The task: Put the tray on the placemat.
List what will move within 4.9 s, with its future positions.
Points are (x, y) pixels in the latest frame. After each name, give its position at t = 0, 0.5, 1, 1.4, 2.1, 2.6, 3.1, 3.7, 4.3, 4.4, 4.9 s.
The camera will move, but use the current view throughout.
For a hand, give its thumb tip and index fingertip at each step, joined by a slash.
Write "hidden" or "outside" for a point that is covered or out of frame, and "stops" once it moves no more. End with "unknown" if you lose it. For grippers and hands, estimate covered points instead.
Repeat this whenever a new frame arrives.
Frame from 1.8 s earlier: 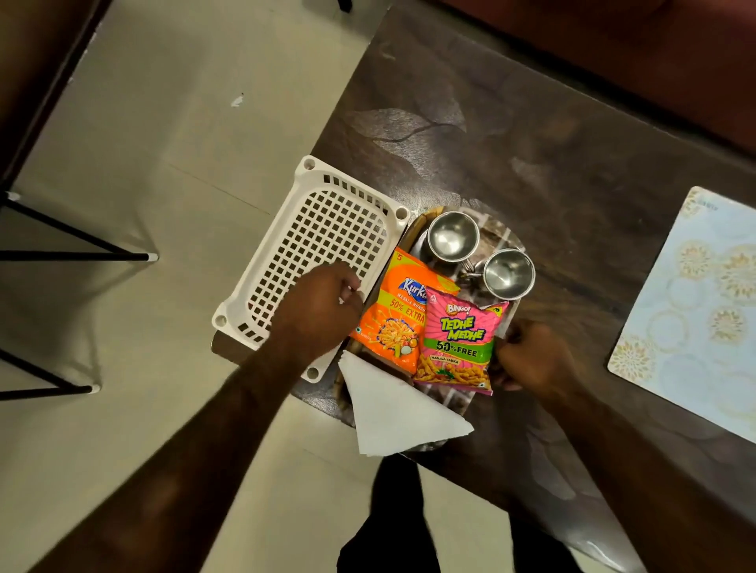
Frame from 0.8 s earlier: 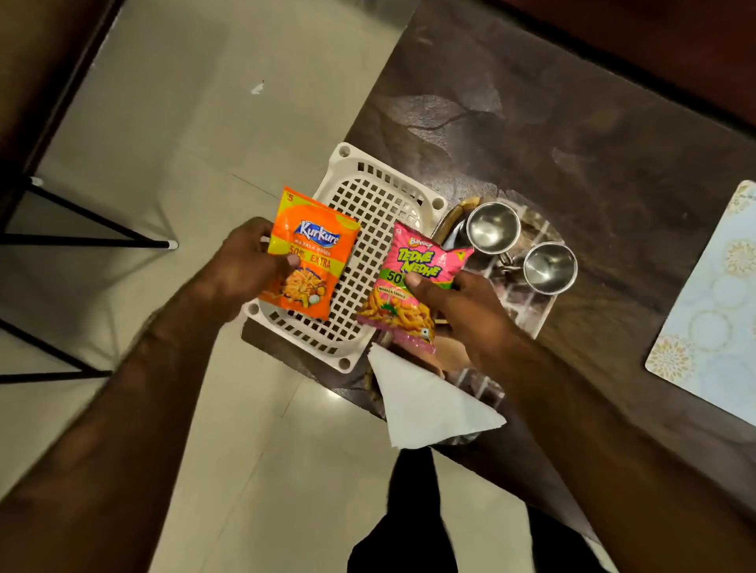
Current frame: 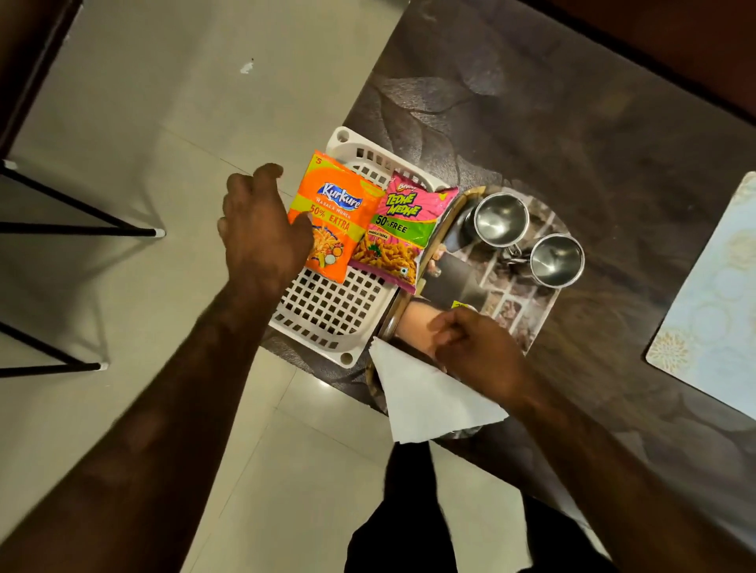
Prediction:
folded white paper napkins: (425, 398) (411, 408) (312, 304) (328, 316) (379, 328) stops
left hand: (309, 219)/(283, 178) (399, 359)/(400, 317) (291, 292)/(272, 269) (307, 298)/(246, 281) (498, 263)/(491, 196) (469, 240)/(512, 182) (472, 244)/(510, 187) (467, 240)/(504, 181) (424, 217)/(445, 164) (360, 215)/(371, 174) (312, 235)/(312, 213)
right hand: (436, 347)/(430, 329) (408, 395)/(407, 377) (391, 338)/(387, 319) (408, 334)/(403, 319) (538, 292)/(587, 249) (546, 279)/(566, 214) (552, 284)/(569, 218) (550, 279)/(568, 214) (581, 279)/(587, 247) (547, 291)/(539, 274) (388, 242)/(397, 250)

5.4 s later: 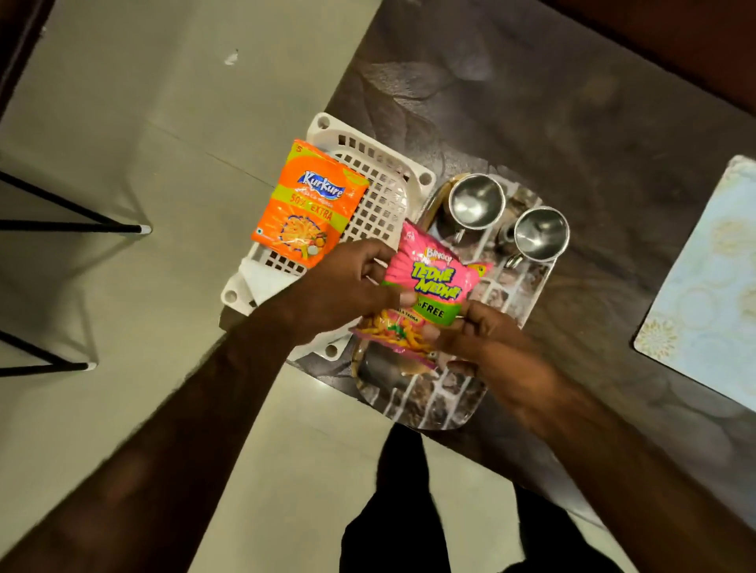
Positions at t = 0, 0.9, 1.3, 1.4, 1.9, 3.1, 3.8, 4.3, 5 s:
orange Kurkure snack packet: (311, 203) (311, 203) (311, 203) (311, 203) (308, 214) (434, 273) (424, 278) stops
pink Tedhe Medhe snack packet: (423, 295) (498, 316) stops
folded white paper napkins: (269, 286) (269, 286) (269, 286) (269, 286) (269, 286) (269, 286) (317, 327) (345, 399) (428, 384)
left hand: (413, 301)/(405, 274) (487, 312)/(479, 286) (405, 256)/(397, 238) (336, 219)/(318, 195) (317, 222)/(274, 189) (433, 279)/(395, 246) (307, 305)/(327, 290) (349, 379)/(364, 377) (394, 354)/(377, 325)
right hand: (424, 334)/(426, 312) (507, 340)/(521, 326) (535, 340)/(534, 331) (497, 355)/(498, 340) (444, 352)/(436, 336) (465, 370)/(461, 353) (443, 375)/(437, 357) (413, 379)/(423, 333) (463, 391)/(491, 382)

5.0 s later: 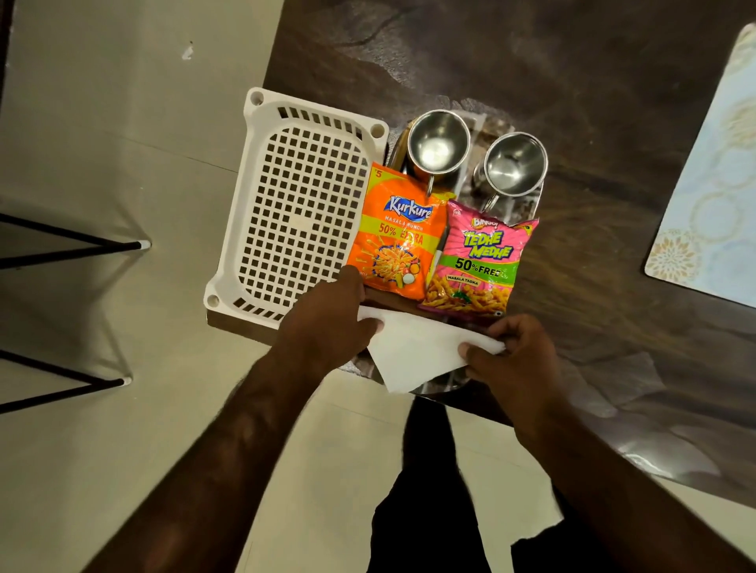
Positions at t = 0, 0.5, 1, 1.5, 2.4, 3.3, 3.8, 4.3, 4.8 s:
orange Kurkure snack packet: (398, 232) (398, 232) (398, 232) (398, 232) (398, 232) (398, 232) (398, 232) (416, 255) (659, 236)
pink Tedhe Medhe snack packet: (478, 262) (478, 262) (478, 262) (478, 262) (478, 262) (478, 262) (478, 262) (496, 286) (680, 337)
folded white paper napkins: (416, 346) (409, 348) (401, 346) (401, 346) (401, 346) (401, 346) (401, 346) (415, 358) (576, 359)
steel cup with handle: (438, 143) (438, 143) (438, 143) (438, 143) (438, 143) (438, 143) (438, 143) (470, 159) outside
steel cup with handle: (514, 165) (514, 165) (514, 165) (514, 165) (514, 165) (514, 165) (514, 165) (547, 191) outside
printed serving tray: (438, 254) (438, 254) (438, 254) (438, 254) (438, 254) (438, 254) (434, 261) (452, 276) (654, 300)
white perforated plastic basket: (299, 219) (299, 219) (305, 218) (295, 232) (283, 237) stops
left hand: (381, 321)/(360, 295) (377, 315)/(359, 291) (231, 271)/(206, 255) (219, 301)/(220, 281) (340, 376)/(334, 352) (368, 231)/(348, 211) (392, 389)/(380, 373) (400, 391)/(376, 369) (480, 374)/(463, 339)
right hand: (460, 349)/(488, 334) (455, 348)/(495, 338) (479, 331)/(477, 330) (480, 331)/(479, 327) (629, 202)/(626, 181) (447, 82)/(465, 105) (454, 108)/(458, 127) (499, 131)/(493, 142) outside

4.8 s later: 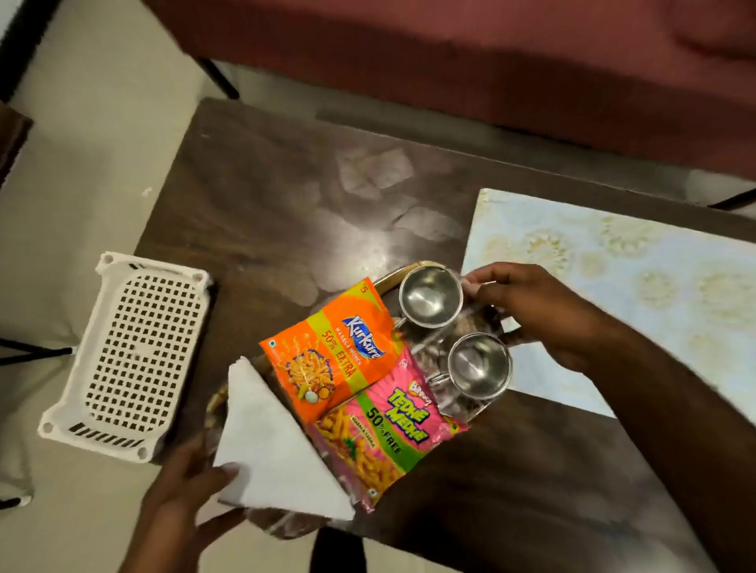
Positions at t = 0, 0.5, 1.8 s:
orange Kurkure snack packet: (334, 351) (678, 303) (701, 264)
pink Tedhe Medhe snack packet: (385, 430) (589, 390) (605, 337)
folded white paper napkins: (272, 455) (520, 349) (558, 285)
steel cup with handle: (430, 298) (680, 314) (713, 293)
steel cup with handle: (478, 365) (692, 393) (702, 359)
printed serving tray: (358, 399) (593, 354) (619, 308)
left hand: (239, 473)/(231, 440) (464, 329)/(468, 310) (516, 263)/(500, 250)
right hand: (468, 290)/(460, 292) (731, 348)/(717, 331) (743, 332)/(737, 316)

